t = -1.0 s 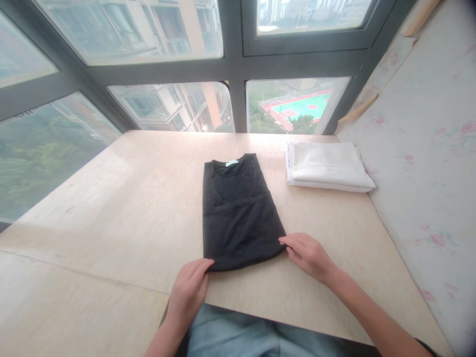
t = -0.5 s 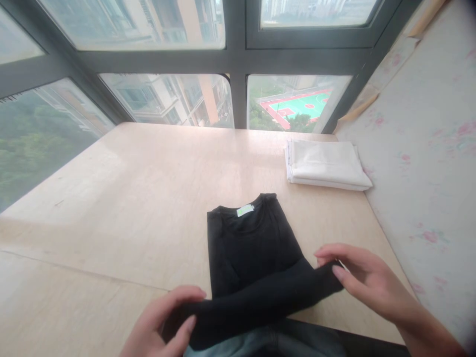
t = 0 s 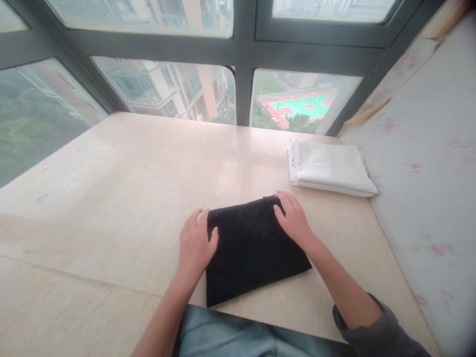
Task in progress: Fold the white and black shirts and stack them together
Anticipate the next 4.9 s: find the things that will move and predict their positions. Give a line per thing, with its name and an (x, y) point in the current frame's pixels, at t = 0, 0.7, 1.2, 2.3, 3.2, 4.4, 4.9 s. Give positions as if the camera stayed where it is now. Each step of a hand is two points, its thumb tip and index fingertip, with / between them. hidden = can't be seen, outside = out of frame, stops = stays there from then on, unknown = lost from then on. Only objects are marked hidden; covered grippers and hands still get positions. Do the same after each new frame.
black shirt: (253, 249) (253, 239) (287, 260) (300, 275) (332, 155) (327, 159) (333, 160)
left hand: (216, 227)/(212, 211) (250, 235)/(247, 213) (279, 253)/(281, 232) (258, 253)/(252, 243) (307, 160)/(300, 156) (325, 161)/(319, 151) (299, 161)/(299, 153)
right hand: (277, 206)/(272, 195) (260, 220)/(258, 204) (300, 243)/(299, 225) (340, 276)/(337, 268) (358, 167)/(361, 162) (336, 151)/(337, 145) (351, 153)/(350, 146)

